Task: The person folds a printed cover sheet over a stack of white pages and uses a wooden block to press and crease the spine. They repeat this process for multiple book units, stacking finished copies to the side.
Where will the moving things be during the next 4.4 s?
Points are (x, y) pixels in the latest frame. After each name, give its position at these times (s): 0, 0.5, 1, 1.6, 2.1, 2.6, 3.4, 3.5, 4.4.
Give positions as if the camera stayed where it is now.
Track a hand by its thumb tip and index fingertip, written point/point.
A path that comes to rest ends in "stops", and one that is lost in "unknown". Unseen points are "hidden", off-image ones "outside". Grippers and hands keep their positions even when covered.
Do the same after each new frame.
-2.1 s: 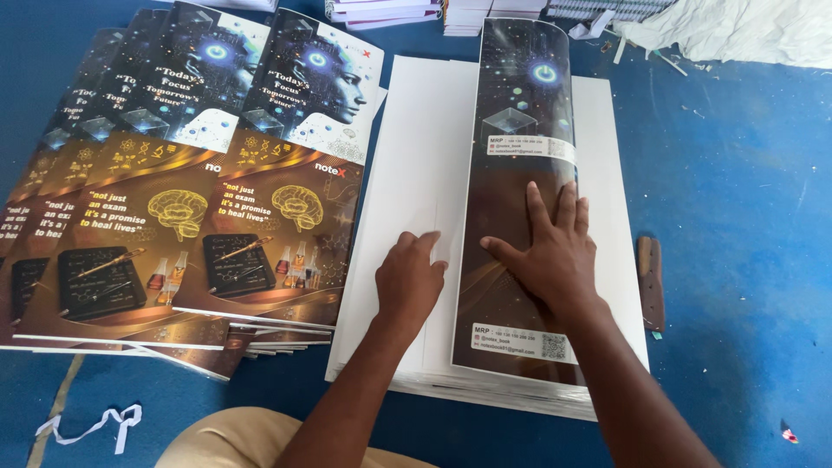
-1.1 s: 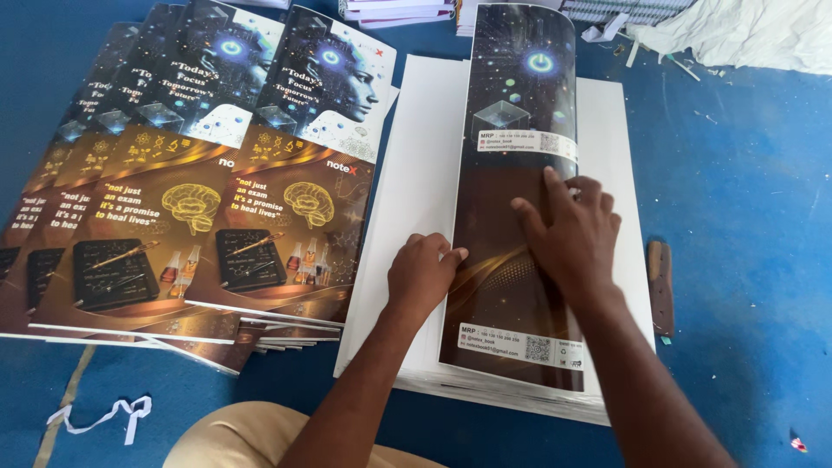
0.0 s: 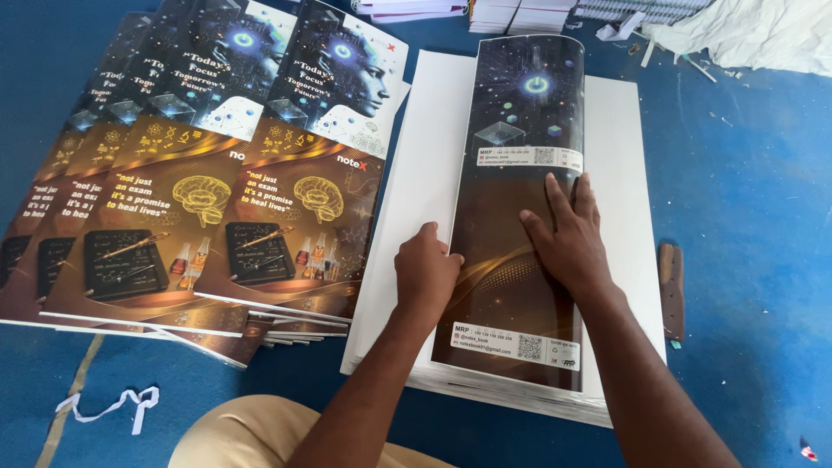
left hand: (459, 258)/(436, 228) (458, 259)/(438, 229) (457, 259)/(438, 228) (457, 259)/(438, 233) (457, 260)/(444, 229) (455, 258)/(457, 226) (485, 263)/(489, 206) (486, 260)/(492, 210) (489, 263)/(501, 205)
right hand: (525, 216)/(551, 176) (522, 217)/(550, 175) (520, 218)/(548, 178) (522, 219)/(548, 179) (520, 221)/(546, 183) (517, 221)/(543, 184) (515, 223)/(538, 190) (516, 223)/(538, 191) (512, 227)/(551, 191)

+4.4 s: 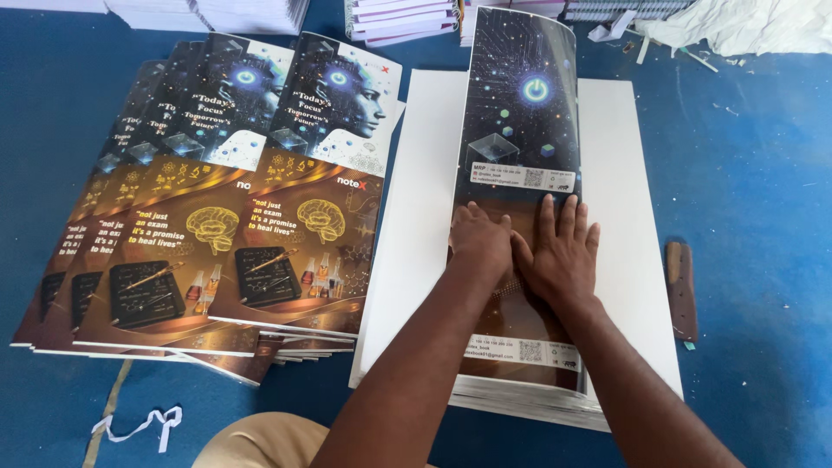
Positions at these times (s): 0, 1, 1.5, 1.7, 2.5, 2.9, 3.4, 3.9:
dark brown wooden block: (681, 290) (681, 290) (681, 290) (680, 289) (675, 287) (673, 281) (621, 240) (562, 283)
left hand: (494, 272)/(503, 213) (505, 301)/(503, 213) stops
right hand: (514, 234)/(553, 196) (525, 237)/(549, 206) (598, 261)/(604, 243) (644, 257)/(646, 250) (670, 286)/(693, 273) (665, 284)/(682, 273) (624, 255)/(620, 235) (566, 297)/(555, 274)

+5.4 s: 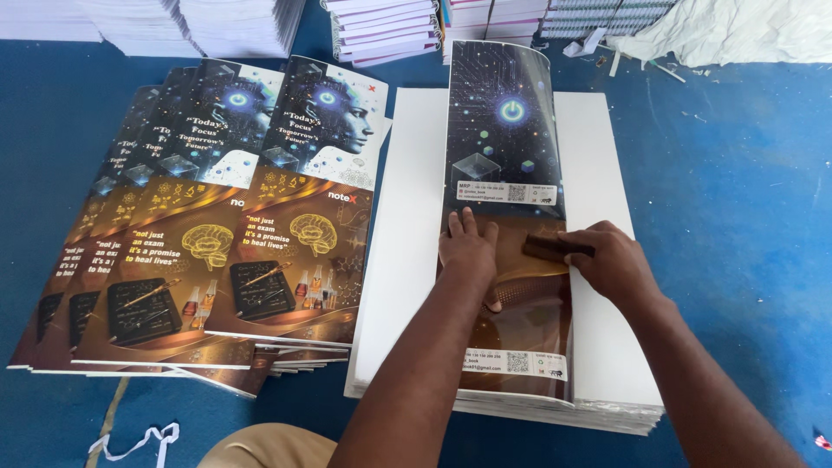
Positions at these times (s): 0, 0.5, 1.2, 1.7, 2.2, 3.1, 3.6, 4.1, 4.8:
dark brown wooden block: (567, 250) (563, 227) (563, 206) (563, 192) (562, 178) (564, 159) (564, 147) (564, 138) (568, 123)
left hand: (497, 314)/(491, 216) (488, 307)/(488, 212) (488, 288)/(487, 213) (488, 297)/(487, 211) (487, 308)/(486, 212) stops
right hand: (570, 257)/(562, 234) (567, 234)/(564, 211) (566, 214)/(563, 191) (565, 201)/(565, 177) (565, 189)/(565, 168) (566, 171)/(567, 152) (567, 160)/(571, 139) (568, 149)/(571, 128) (571, 136)/(577, 116)

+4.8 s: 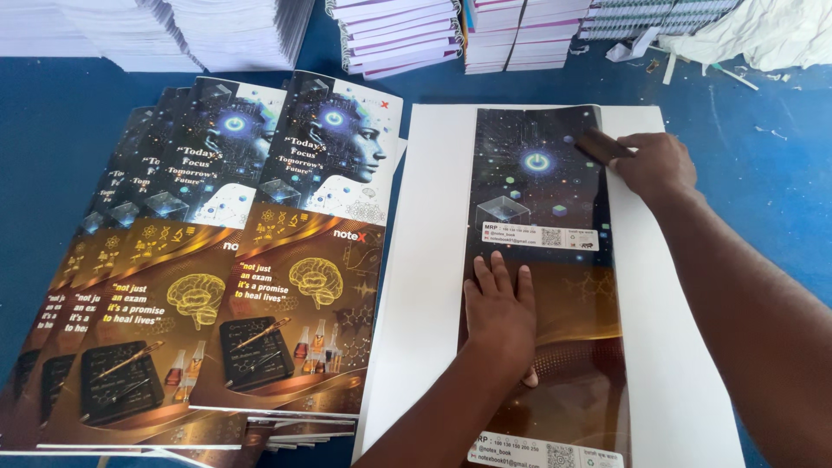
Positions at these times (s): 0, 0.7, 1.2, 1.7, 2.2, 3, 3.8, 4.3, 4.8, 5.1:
dark brown wooden block: (612, 152) (615, 138) (614, 134) (603, 148) (601, 176) (598, 207) (600, 225) (604, 235) (605, 251) (606, 261)
right hand: (614, 165)/(621, 142) (614, 150)/(624, 129) (608, 146)/(621, 129) (605, 162)/(607, 142) (606, 187)/(603, 172) (605, 216)/(601, 193) (607, 236)/(602, 210) (609, 247)/(605, 219) (613, 263)/(601, 235) (612, 272)/(605, 241)

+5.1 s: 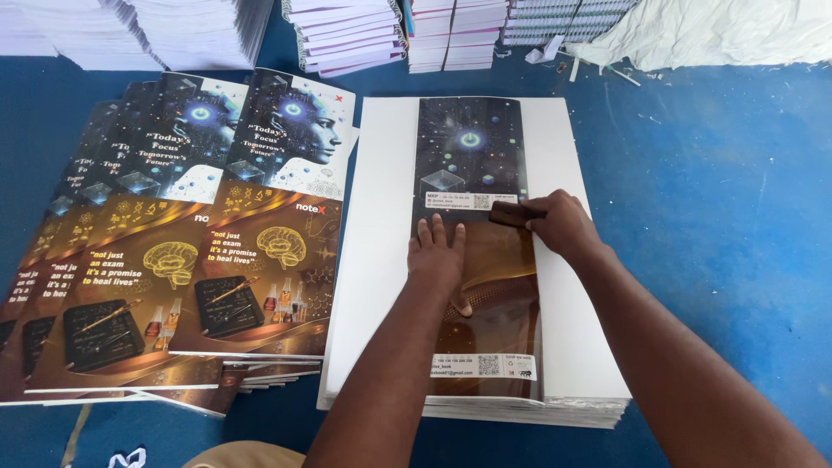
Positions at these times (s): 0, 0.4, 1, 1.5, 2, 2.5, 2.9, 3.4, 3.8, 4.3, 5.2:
dark brown wooden block: (525, 217) (525, 227) (526, 241) (528, 261) (529, 279) (529, 294) (530, 305) (531, 316) (534, 333) (537, 349) (544, 383)
right hand: (530, 225)/(525, 201) (531, 234)/(526, 210) (533, 249)/(525, 224) (534, 266)/(524, 242) (534, 285)/(521, 261) (537, 300)/(523, 280) (537, 309)/(521, 286) (537, 321)/(521, 302) (541, 338)/(521, 320) (543, 349)/(524, 335) (535, 365)/(532, 369)

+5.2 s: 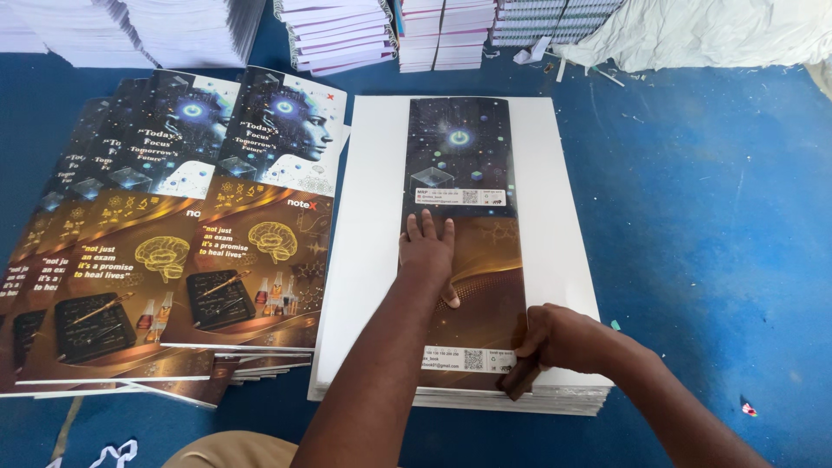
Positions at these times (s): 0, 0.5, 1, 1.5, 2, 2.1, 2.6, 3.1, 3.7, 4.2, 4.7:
dark brown wooden block: (528, 368) (531, 373) (540, 327) (606, 258) (611, 266) (610, 268) stops
right hand: (519, 351)/(517, 355) (538, 361)/(519, 360) (549, 335)/(540, 326) (613, 254)/(606, 244) (620, 263)/(615, 251) (620, 265)/(616, 253) (618, 270)/(621, 256) (604, 248)/(606, 239) (538, 275)/(540, 257) (516, 282)/(531, 266) (516, 280)/(516, 267)

